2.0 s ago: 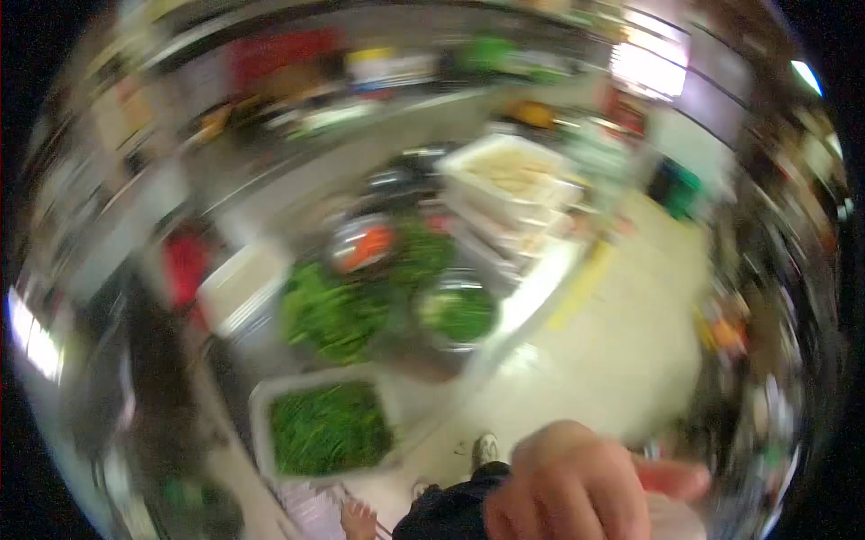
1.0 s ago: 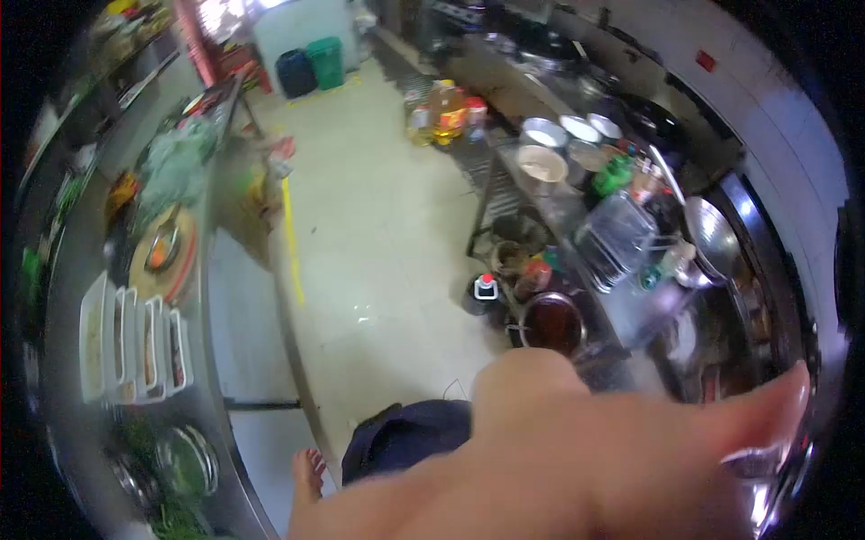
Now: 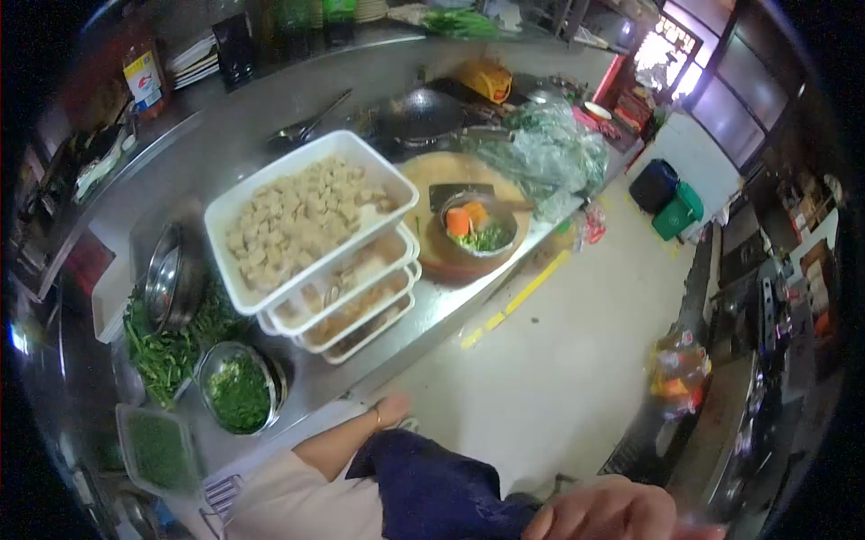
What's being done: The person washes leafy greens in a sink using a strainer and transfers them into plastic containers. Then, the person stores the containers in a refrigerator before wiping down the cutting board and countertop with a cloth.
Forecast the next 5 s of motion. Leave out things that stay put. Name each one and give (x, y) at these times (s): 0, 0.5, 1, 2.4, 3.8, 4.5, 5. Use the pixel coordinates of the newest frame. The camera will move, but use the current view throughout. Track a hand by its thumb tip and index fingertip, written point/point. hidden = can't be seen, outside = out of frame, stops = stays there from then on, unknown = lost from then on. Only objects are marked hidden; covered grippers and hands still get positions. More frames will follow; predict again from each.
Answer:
perforated metal strainer with handle: (426, 119) (426, 119) (437, 110) outside hidden hidden (50, 379)
clear plastic container: (157, 450) (157, 450) (157, 450) (157, 450) (98, 433) (41, 342) (49, 354)
bunch of leafy greens: (158, 451) (158, 451) (158, 451) (158, 451) (99, 431) (39, 345) (45, 354)
left hand: (405, 410)/(403, 395) (536, 214)/(537, 209) (462, 124)/(472, 127) outside unknown
right hand: (746, 531)/outside (754, 230)/(751, 206) (678, 145)/(669, 145) outside (115, 462)/(118, 456) (36, 339)/(38, 336) (42, 333)/(37, 332)

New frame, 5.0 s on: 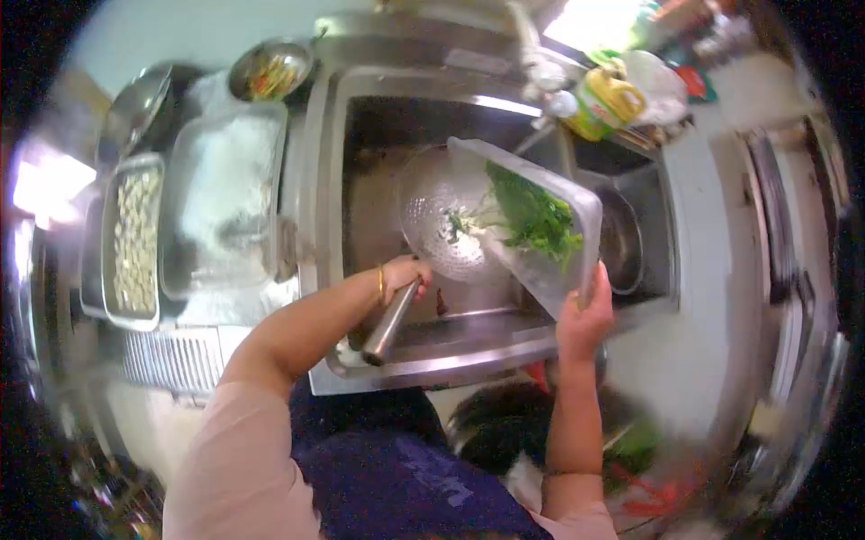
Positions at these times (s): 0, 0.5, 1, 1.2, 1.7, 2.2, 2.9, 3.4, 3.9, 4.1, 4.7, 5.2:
perforated metal strainer with handle: (446, 223) (439, 225) (465, 217) stops
clear plastic container: (527, 223) (477, 199) (497, 197) (518, 189) (522, 169) (542, 170) (454, 123) (339, 158) (482, 176) (487, 159) (441, 130) (440, 194)
bunch of leafy greens: (531, 216) (449, 191) (470, 194) (496, 198) (488, 202) (461, 213) stops
left hand: (432, 279)/(428, 279) (434, 270)/(431, 275) (435, 219)/(402, 205) (491, 173)/(450, 166) (489, 180)/(476, 162) (448, 199)/(431, 179) (383, 218)/(375, 209) (335, 295)/(311, 262) (440, 248)/(435, 225) (444, 222)/(441, 203) (400, 202)/(385, 180) (406, 273)/(384, 249)
right hand: (581, 294)/(602, 263) (536, 226)/(539, 198) (562, 224)/(563, 196) (574, 235)/(578, 207) (575, 220)/(582, 191) (612, 199)/(618, 190) (543, 212)/(540, 173) (537, 83)/(552, 69) (535, 93)/(541, 70) (502, 162)/(488, 139) (474, 228)/(459, 218) (467, 153)/(470, 138)

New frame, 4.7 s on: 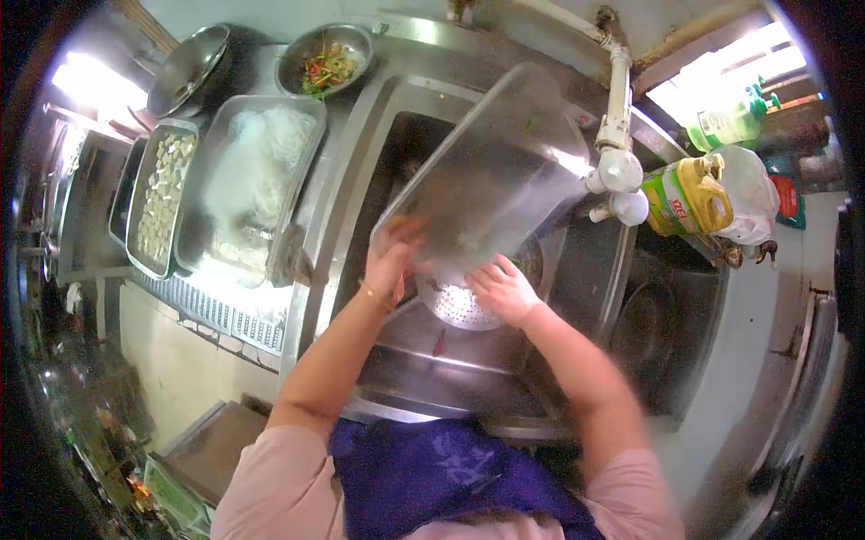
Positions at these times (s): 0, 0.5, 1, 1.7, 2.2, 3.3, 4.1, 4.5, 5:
clear plastic container: (487, 175) (458, 251) (345, 212) (177, 253) (533, 253) (530, 250) (518, 282) (493, 280) (480, 241)
brownish dishcloth: (292, 256) (292, 256) (292, 256) (368, 242) (458, 261) (461, 262) (646, 296) (590, 225) (589, 212)
left hand: (409, 249)/(405, 217) (388, 324)/(378, 291) (291, 321)/(275, 294) (164, 395)/(157, 355) (438, 243)/(463, 242) (449, 241)/(453, 231) (389, 256)/(409, 249) (392, 228)/(398, 261) (384, 236)/(406, 254)
right hand: (484, 293)/(473, 278) (505, 212)/(514, 196) (474, 277)/(475, 270) (392, 251)/(399, 236) (470, 283)/(457, 252) (446, 301)/(451, 272) (637, 336)/(629, 306) (579, 234)/(594, 227) (564, 207)/(578, 185)

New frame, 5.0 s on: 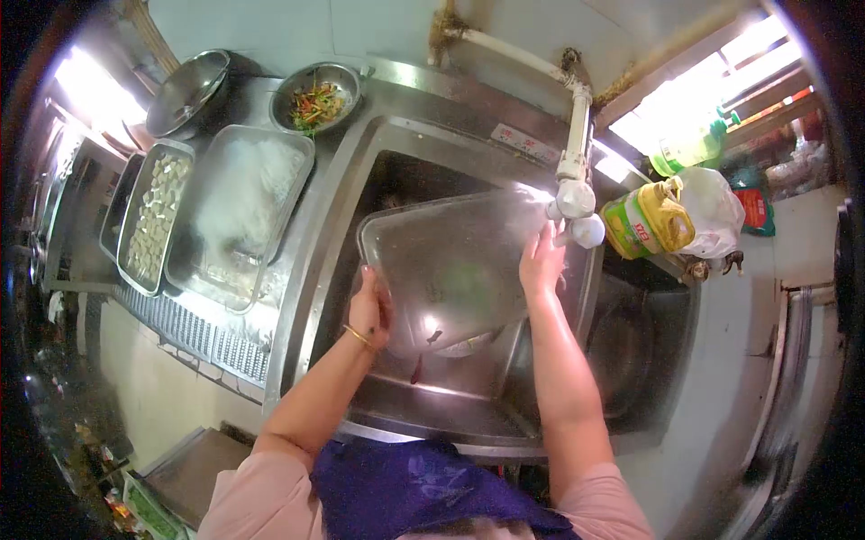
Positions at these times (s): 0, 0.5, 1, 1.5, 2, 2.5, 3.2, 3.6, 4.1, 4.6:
clear plastic container: (453, 270) (457, 244) (554, 292) (537, 287) (525, 292) (518, 357) (545, 359) (493, 314) (467, 291) (566, 278)
brownish dishcloth: (554, 240) (553, 264) (531, 335) (508, 393) (529, 397) (602, 377) (620, 397) (606, 355) (578, 400) (550, 437)
left hand: (364, 265)/(384, 282) (363, 246)/(401, 247) (477, 232)/(479, 231) (533, 187)/(535, 175) (484, 214)/(485, 220) (471, 245)/(473, 249) (543, 239)/(534, 243) (428, 273)/(436, 244) (364, 290)/(382, 252) (463, 263)/(470, 243)
right hand: (530, 237)/(543, 215) (541, 276)/(545, 256) (619, 357)/(614, 349) (528, 377)/(527, 363) (526, 384)/(544, 371) (592, 393)/(602, 400) (613, 410)/(621, 414) (603, 363)/(611, 357) (531, 444)/(556, 421) (647, 509)/(675, 506)

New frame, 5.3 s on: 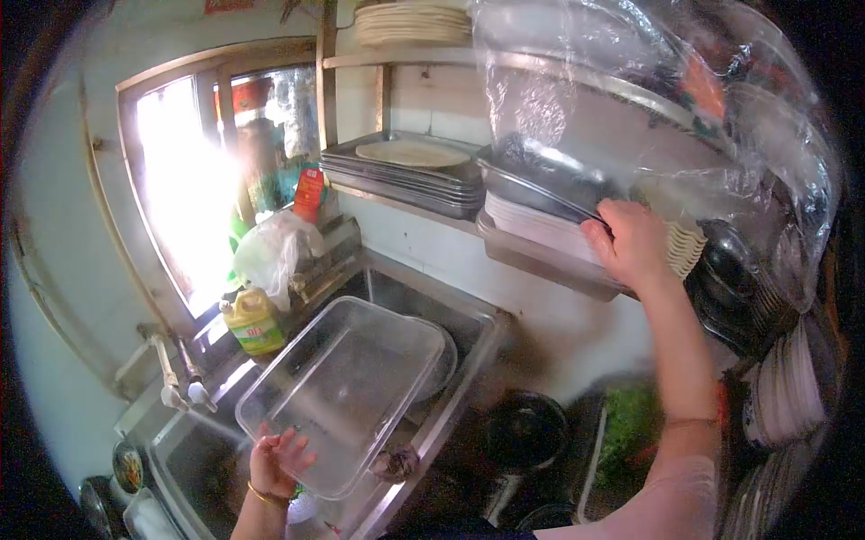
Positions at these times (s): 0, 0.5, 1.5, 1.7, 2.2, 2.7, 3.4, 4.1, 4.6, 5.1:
perforated metal strainer with handle: (300, 502) (300, 502) (300, 502) (300, 502) (300, 502) (300, 502) (300, 502) (285, 480) (269, 487) (259, 470)
clear plastic container: (341, 394) (389, 406) hidden hidden hidden hidden hidden hidden hidden hidden
bunch of leafy greens: (282, 473) (282, 473) (282, 473) (282, 473) (282, 473) (282, 473) (282, 473) (287, 471) (266, 478) (260, 457)
stack of plastic and metal trays: (554, 219) (548, 172) (537, 171) hidden hidden hidden hidden hidden hidden hidden
left hand: (274, 436)/(274, 429) (303, 447)/(304, 417) (321, 465)/(312, 450) outside unknown
right hand: (582, 234)/(598, 213) (570, 213)/(573, 151) (551, 240)/(541, 185) (367, 404)/(345, 381) outside outside outside (292, 529)/(300, 533) (266, 486)/(257, 458) (242, 441)/(249, 448)

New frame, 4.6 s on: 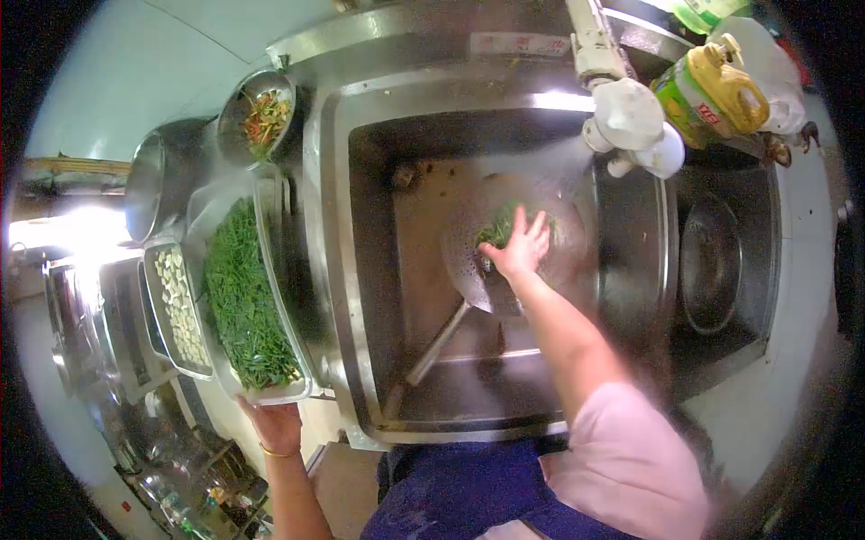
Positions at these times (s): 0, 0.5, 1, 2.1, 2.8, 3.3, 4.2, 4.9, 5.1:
perforated metal strainer with handle: (503, 254) (502, 214) (502, 214) (502, 214) (502, 214) (502, 214) (506, 210) (560, 294) (563, 326)
bunch of leafy greens: (503, 232) (513, 196) hidden hidden (510, 207) (510, 207) (510, 207) (557, 279) (562, 302)
white plastic tub: outside outside outside outside (389, 483) (341, 438) (297, 486) (352, 453) (379, 431)
left hand: (238, 392)/(259, 367) (301, 464)/(309, 463) outside outside outside (289, 510)/(290, 477) outside/(303, 523) (346, 518)/(347, 494) (373, 494)/(380, 476)
right hand: (496, 244)/(523, 208) (520, 170)/(512, 176) (518, 172)/(525, 151) (496, 260)/(503, 247) (476, 447)/(445, 416) (470, 415)/(394, 411) (458, 304)/(459, 308) (576, 450)/(575, 435) (581, 491)/(581, 469)

